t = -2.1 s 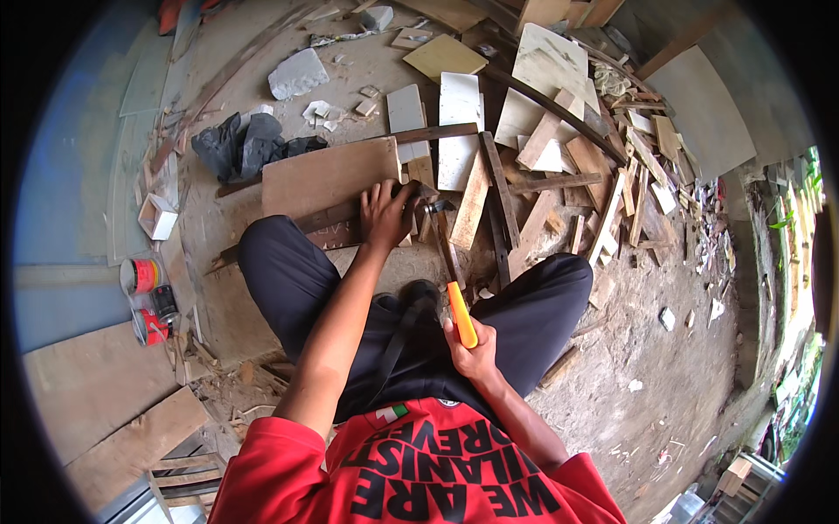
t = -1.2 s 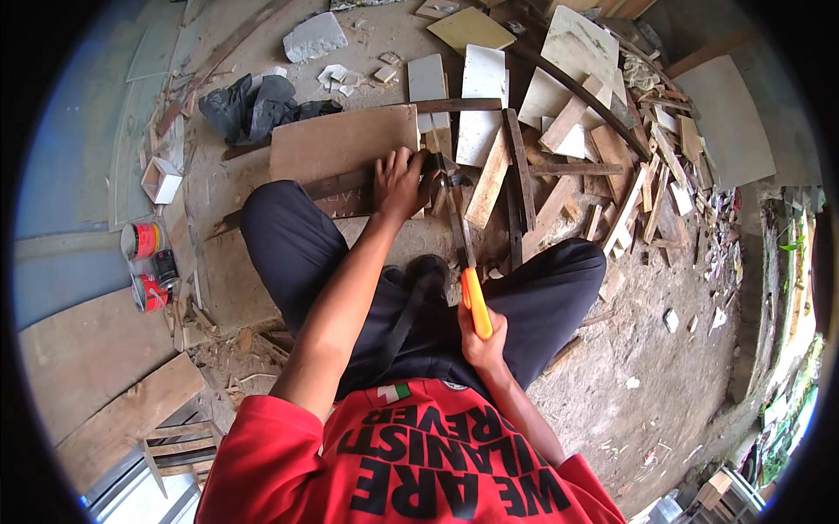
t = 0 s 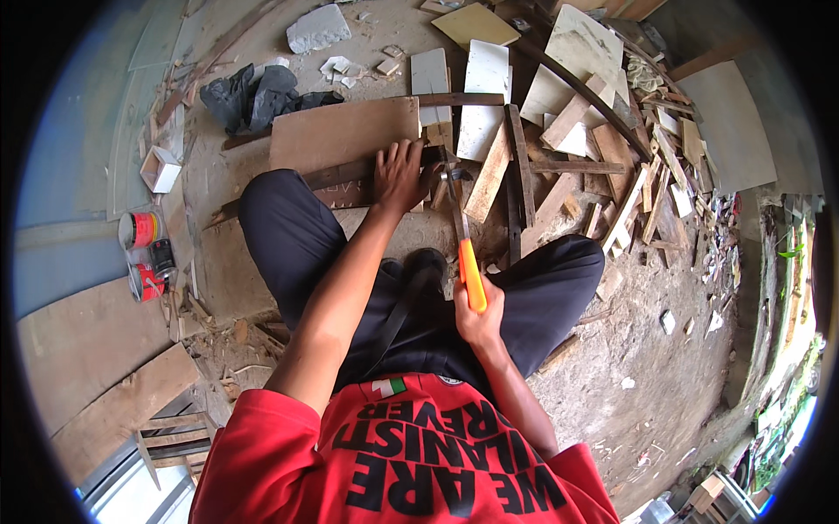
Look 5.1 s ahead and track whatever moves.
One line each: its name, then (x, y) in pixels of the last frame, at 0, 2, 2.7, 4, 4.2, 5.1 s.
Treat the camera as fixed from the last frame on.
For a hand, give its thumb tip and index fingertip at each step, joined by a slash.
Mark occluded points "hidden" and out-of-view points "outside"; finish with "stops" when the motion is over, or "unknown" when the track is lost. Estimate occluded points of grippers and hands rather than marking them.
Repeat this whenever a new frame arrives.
hand saw with orange handle: (465, 238) (453, 149) (454, 137) (466, 209) (460, 134) (446, 165)
right hand: (458, 285)/(461, 291) (452, 192)/(454, 201) (456, 177)/(456, 190) (467, 255)/(466, 261) (467, 166)/(461, 181) (442, 212)/(447, 216)

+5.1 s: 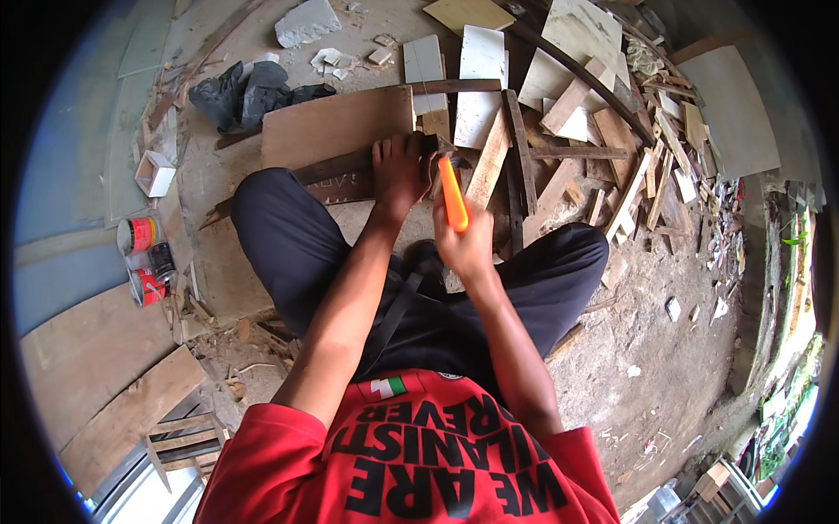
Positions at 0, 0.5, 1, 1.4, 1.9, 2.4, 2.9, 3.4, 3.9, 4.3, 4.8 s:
hand saw with orange handle: (443, 157) (461, 195) (453, 169) (478, 265) (450, 156) (451, 128) (474, 268) (445, 110) (477, 255) (444, 134) (453, 162)
right hand: (441, 206)/(445, 210) (458, 241)/(460, 251) (445, 225)/(453, 228) (473, 323)/(480, 326) (446, 218)/(450, 217) (450, 176)/(451, 186) (469, 326)/(476, 337) (437, 155)/(441, 156) (473, 319)/(475, 311) (441, 193)/(442, 188) (448, 225)/(453, 225)

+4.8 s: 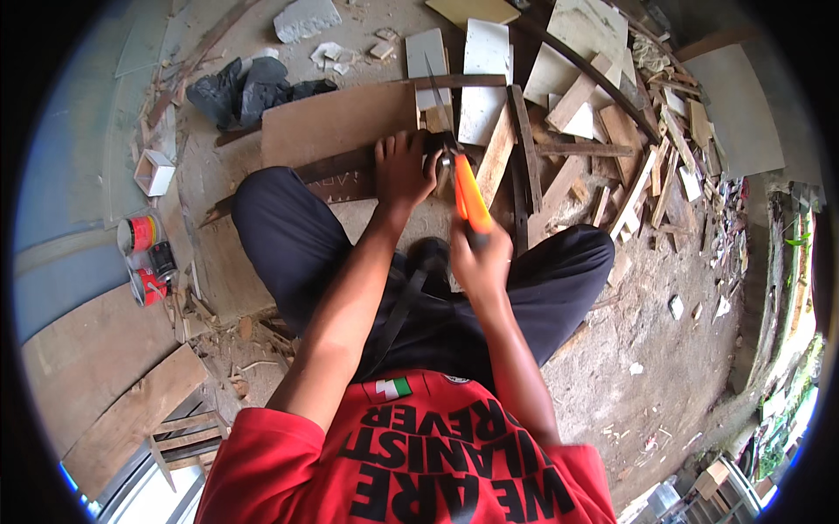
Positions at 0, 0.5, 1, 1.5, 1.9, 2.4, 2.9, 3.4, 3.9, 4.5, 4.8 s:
hand saw with orange handle: (459, 157) (483, 291) (453, 111) (464, 170) (458, 185) (438, 93) (483, 277) (478, 172) (537, 180) (533, 184) (527, 189)
long dark wooden strip: (333, 166) (334, 166) (336, 158) (335, 166) (331, 166) (333, 159) (331, 166) (332, 164) (331, 157) (353, 170) (356, 169)
left hand: (437, 151)/(423, 132) (437, 152)/(424, 131) (435, 148)/(419, 129) (437, 153)/(420, 138) (433, 150)/(418, 133) (435, 149)/(422, 130) (437, 151)/(420, 132) (430, 150)/(419, 127) (425, 120)/(415, 121) (451, 152)/(430, 131) (450, 136)/(430, 141)
right hand: (453, 223)/(459, 223) (474, 350)/(479, 357) (445, 160)/(451, 169) (461, 238)/(464, 233) (453, 257)/(459, 251) (431, 151)/(441, 146) (475, 341)/(480, 339) (468, 222)/(467, 218) (514, 223)/(513, 228) (513, 232)/(512, 234) (508, 241)/(508, 236)

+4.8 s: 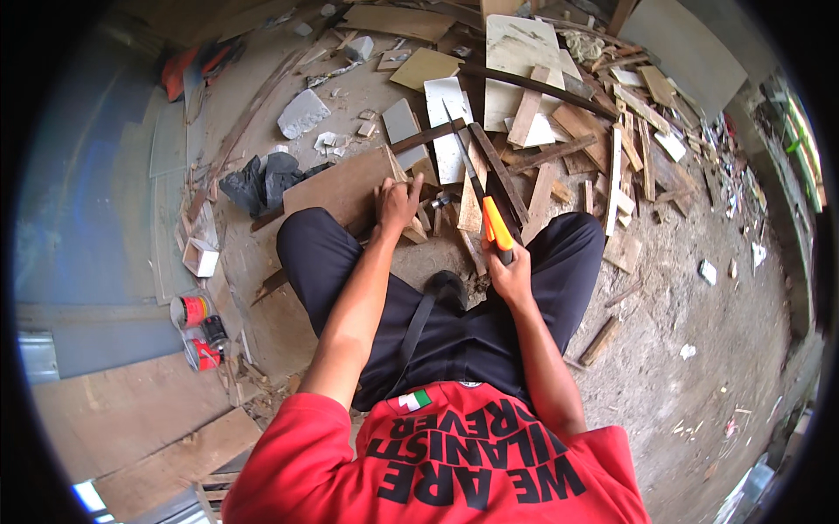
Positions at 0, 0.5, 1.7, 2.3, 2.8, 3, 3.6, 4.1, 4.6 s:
hand saw with orange handle: (485, 196) (450, 224) (485, 292) (451, 231) (415, 160) (437, 206) (407, 156) (467, 232) (478, 269)
right hand: (483, 244)/(485, 242) (456, 271)/(464, 277) (487, 340)/(497, 356) (460, 281)/(469, 289) (424, 200)/(433, 210) (448, 258)/(451, 261) (419, 192)/(425, 200) (482, 273)/(484, 286) (486, 316)/(490, 326)

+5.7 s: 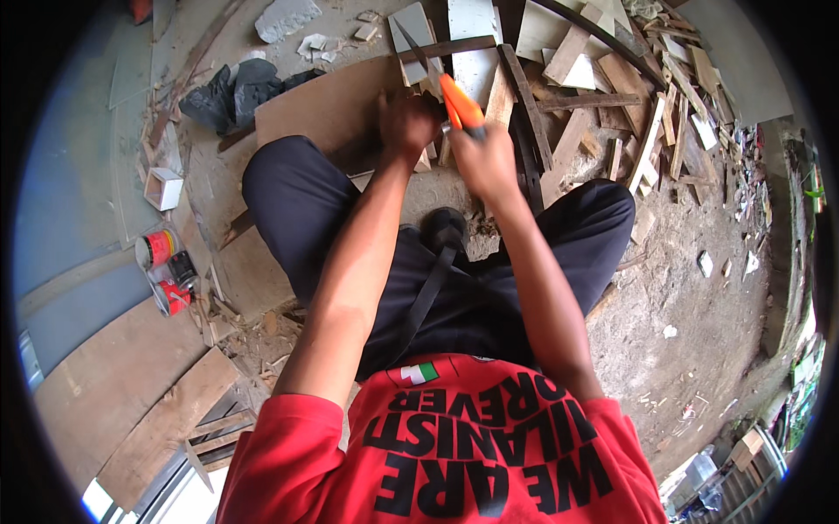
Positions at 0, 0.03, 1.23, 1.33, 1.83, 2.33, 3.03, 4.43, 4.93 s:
hand saw with orange handle: (442, 79) (434, 68) (513, 263) (480, 184) (504, 244) (442, 89) (515, 144) (458, 169) (457, 187)
long dark wooden strip: (347, 156) (346, 155) (351, 159) (348, 158) (340, 165) (339, 158) (336, 158) (333, 157) (329, 159)
left hand: (431, 112)/(424, 114) (431, 111)/(424, 112) (423, 106)/(422, 107) (426, 116)/(419, 116) (411, 109)/(409, 108) (422, 101)/(410, 112) (418, 92)/(418, 96) (428, 127)/(412, 107) (417, 130)/(401, 120)
right hand: (455, 142)/(460, 149) (445, 115)/(452, 124) (514, 320)/(516, 326) (486, 254)/(492, 251) (506, 315)/(507, 313) (451, 150)/(454, 152) (505, 194)/(507, 204) (459, 240)/(463, 223) (460, 237)/(463, 232)

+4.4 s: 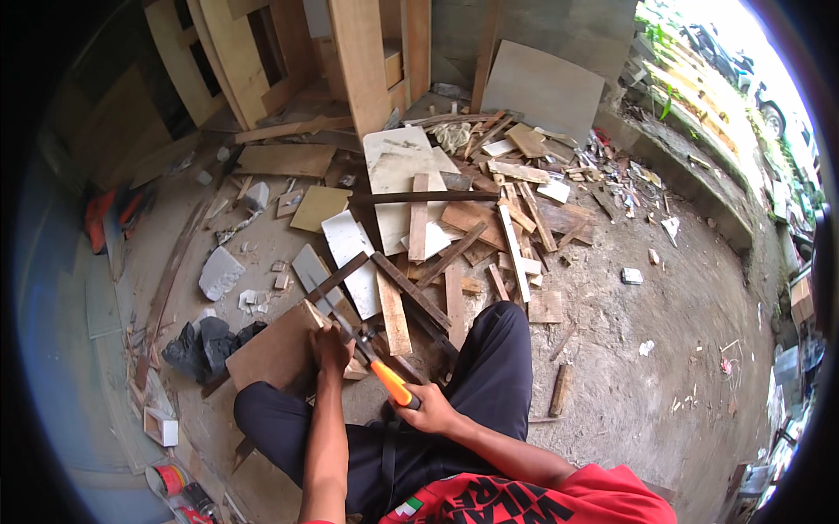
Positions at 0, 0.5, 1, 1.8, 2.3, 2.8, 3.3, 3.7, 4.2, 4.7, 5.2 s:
hand saw with orange handle: (374, 363) (375, 375) (399, 384) (380, 360) (396, 382) (418, 408) (399, 386) (350, 336) (353, 337) (410, 387) (416, 393)
left hand: (353, 341)/(337, 331) (347, 347)/(334, 343) (353, 343)/(349, 342) (352, 339)/(350, 339) (353, 342)/(347, 341) (353, 344)/(348, 343) (352, 344)/(346, 342) (347, 340)/(340, 339) (352, 340)/(348, 336) stops
right hand: (397, 408)/(396, 396) (391, 405)/(396, 402) (414, 414)/(426, 417) (392, 389)/(404, 394) (411, 412)/(417, 412) (432, 439)/(439, 437) (412, 417)/(421, 419) (366, 369)/(372, 366) (366, 363)/(380, 369) (427, 418)/(440, 423) (431, 421)/(439, 425)

